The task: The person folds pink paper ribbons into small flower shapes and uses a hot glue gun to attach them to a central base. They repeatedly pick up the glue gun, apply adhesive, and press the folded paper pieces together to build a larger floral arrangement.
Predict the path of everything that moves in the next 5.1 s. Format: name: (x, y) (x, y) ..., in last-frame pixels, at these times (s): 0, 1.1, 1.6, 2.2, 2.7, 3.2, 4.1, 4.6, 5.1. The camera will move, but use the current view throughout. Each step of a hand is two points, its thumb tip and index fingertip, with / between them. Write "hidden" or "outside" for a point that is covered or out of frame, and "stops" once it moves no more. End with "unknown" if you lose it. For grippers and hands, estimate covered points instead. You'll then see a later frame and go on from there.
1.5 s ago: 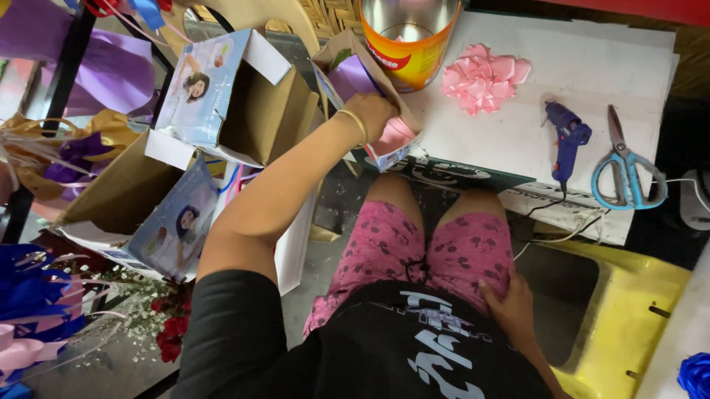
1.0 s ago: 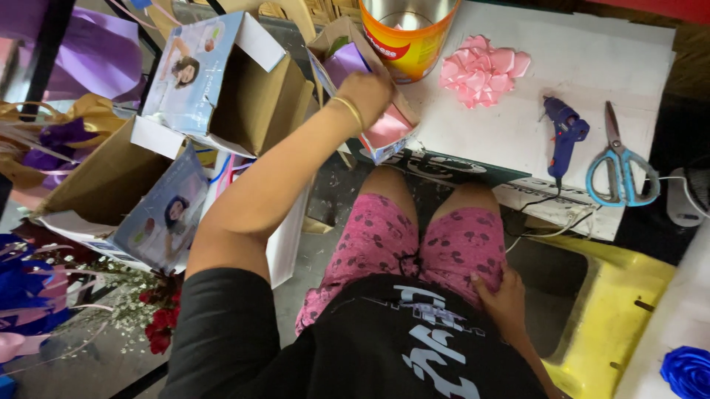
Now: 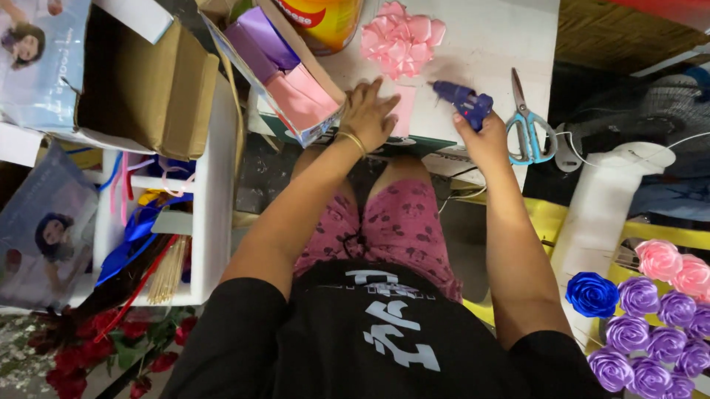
blue hot glue gun: (469, 103) (446, 115) (448, 126) (484, 88) stops
left hand: (396, 118)/(398, 98) (390, 118)/(394, 96) (389, 119)/(394, 96) (392, 127)/(397, 118) (396, 128)/(397, 124) (397, 126)/(392, 122) (396, 123)/(390, 105) (395, 119)/(394, 84) (396, 119)/(401, 102)
right hand: (455, 116)/(463, 117) (438, 127)/(451, 127) (440, 138)/(451, 139) (478, 99)/(476, 107) (463, 130)/(485, 114) (397, 152)/(403, 130) (414, 102)/(413, 88) (410, 97)/(408, 91) (412, 99)/(410, 98)

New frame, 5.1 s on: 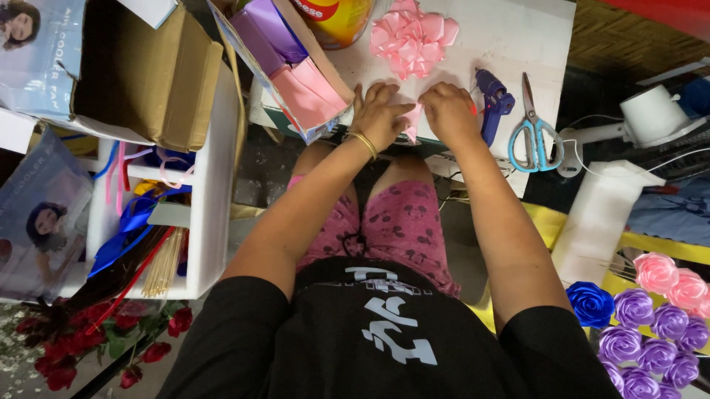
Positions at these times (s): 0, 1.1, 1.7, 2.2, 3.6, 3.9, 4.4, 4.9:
pink ribbon piece: (413, 119) (417, 117) (416, 116) (417, 115) (412, 119) (411, 120) (427, 162) (424, 302)
left hand: (408, 125)/(413, 107) (409, 126)/(413, 110) (408, 127)/(413, 112) (409, 127)/(413, 111) (410, 128)/(410, 110) (408, 122)/(409, 108) (418, 163)/(414, 152) (421, 298)/(427, 292)
right hand: (425, 105)/(423, 104) (417, 130)/(418, 127) (416, 126)/(419, 124) (428, 110)/(432, 99) (426, 131)/(416, 121) (425, 134)/(416, 121) (436, 167)/(431, 164) (421, 298)/(432, 287)

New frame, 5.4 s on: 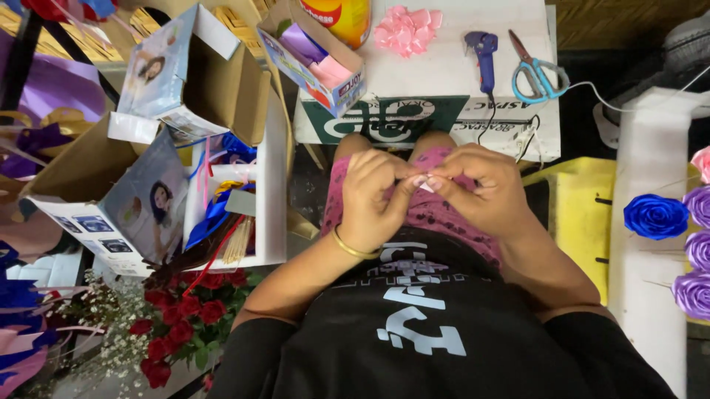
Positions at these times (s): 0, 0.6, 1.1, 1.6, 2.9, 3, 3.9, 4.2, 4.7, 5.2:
left hand: (420, 174)/(419, 174) (415, 177)/(416, 174) (420, 181)/(421, 175) (407, 176)/(409, 173) (219, 190)/(241, 199) (194, 194)/(220, 194) (192, 214)/(195, 217) (183, 214)/(190, 227) (183, 208)/(199, 215) (300, 52)/(301, 51)
right hand: (427, 179)/(433, 178) (427, 185)/(426, 166) (424, 182)/(428, 178) (418, 175)/(419, 169) (438, 71)/(438, 75) (448, 92)/(445, 110) (437, 184)/(447, 163) (435, 185)/(443, 161) (440, 186)/(445, 173) (442, 183)/(444, 167)

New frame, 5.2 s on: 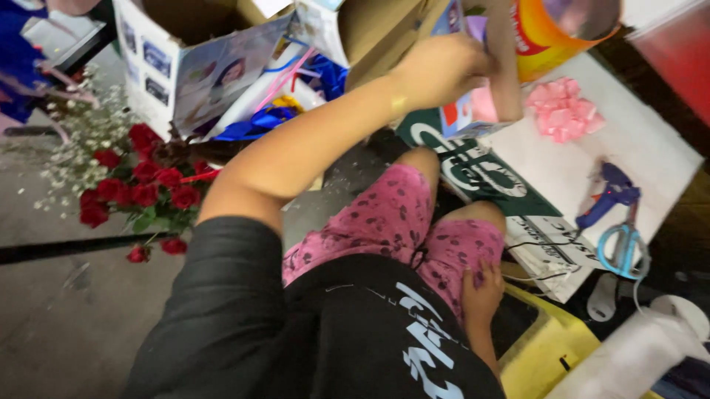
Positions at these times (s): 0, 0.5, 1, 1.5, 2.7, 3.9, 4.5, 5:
blue hot glue gun: (614, 192) (614, 192) (614, 192) (614, 192) (590, 188) (576, 184) (573, 192) (621, 187)
pink ribbon piece: hidden hidden hidden (528, 72) (529, 164) stops
left hand: (479, 80)/(479, 78) (462, 115)/(482, 94) (497, 84)/(502, 89) (516, 65)/(522, 64) (522, 164)/(532, 160) (520, 162)/(530, 157) (519, 162)/(529, 157) (520, 168)/(524, 167)
right hand: (469, 269)/(481, 257) (468, 268)/(481, 258) (471, 268)/(483, 258) (471, 265)/(483, 255) (577, 195)/(574, 204) (565, 192)/(564, 199) (561, 199)/(561, 202) (610, 189)/(591, 195)

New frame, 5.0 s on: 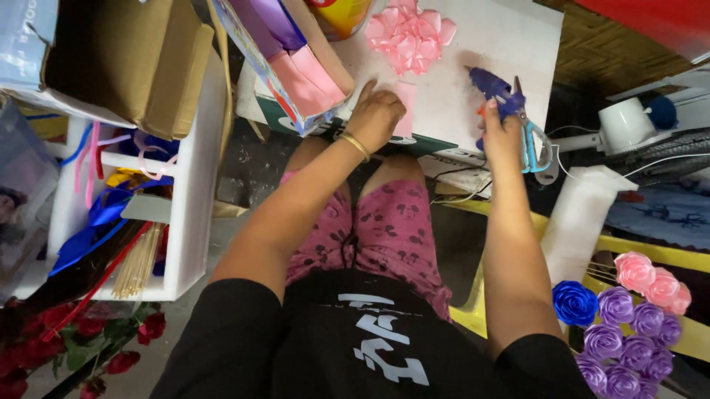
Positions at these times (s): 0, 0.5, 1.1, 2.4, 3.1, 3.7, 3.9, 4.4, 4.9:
left hand: (401, 117)/(403, 114) (398, 123)/(399, 122) (403, 118)/(398, 115) (406, 120)/(404, 81) (403, 117)/(407, 101) stops
right hand: (489, 102)/(477, 113) (470, 130)/(492, 115) (400, 148)/(406, 127) (419, 91)/(414, 85) (421, 99)/(416, 99) (422, 134)/(421, 120) (412, 140)/(412, 132) (415, 121)/(418, 120) (413, 121)/(416, 119)

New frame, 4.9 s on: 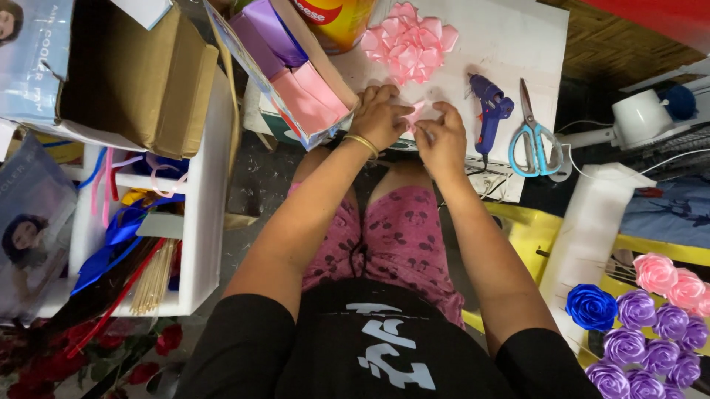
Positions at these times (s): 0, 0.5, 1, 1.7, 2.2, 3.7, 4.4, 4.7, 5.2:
pink ribbon piece: (416, 115) (415, 116) (411, 117) (411, 118) (405, 125) outside outside outside outside
left hand: (407, 126)/(412, 113) (407, 128)/(411, 112) (407, 127)/(411, 110) (407, 127)/(407, 109) (403, 125)/(404, 115) outside outside outside/(506, 398) outside
right hand: (417, 129)/(419, 127) (426, 115)/(431, 105) (422, 110)/(424, 104) (425, 128)/(415, 121) (448, 133)/(444, 120) outside outside/(500, 398) outside/(499, 393) outside/(507, 393)

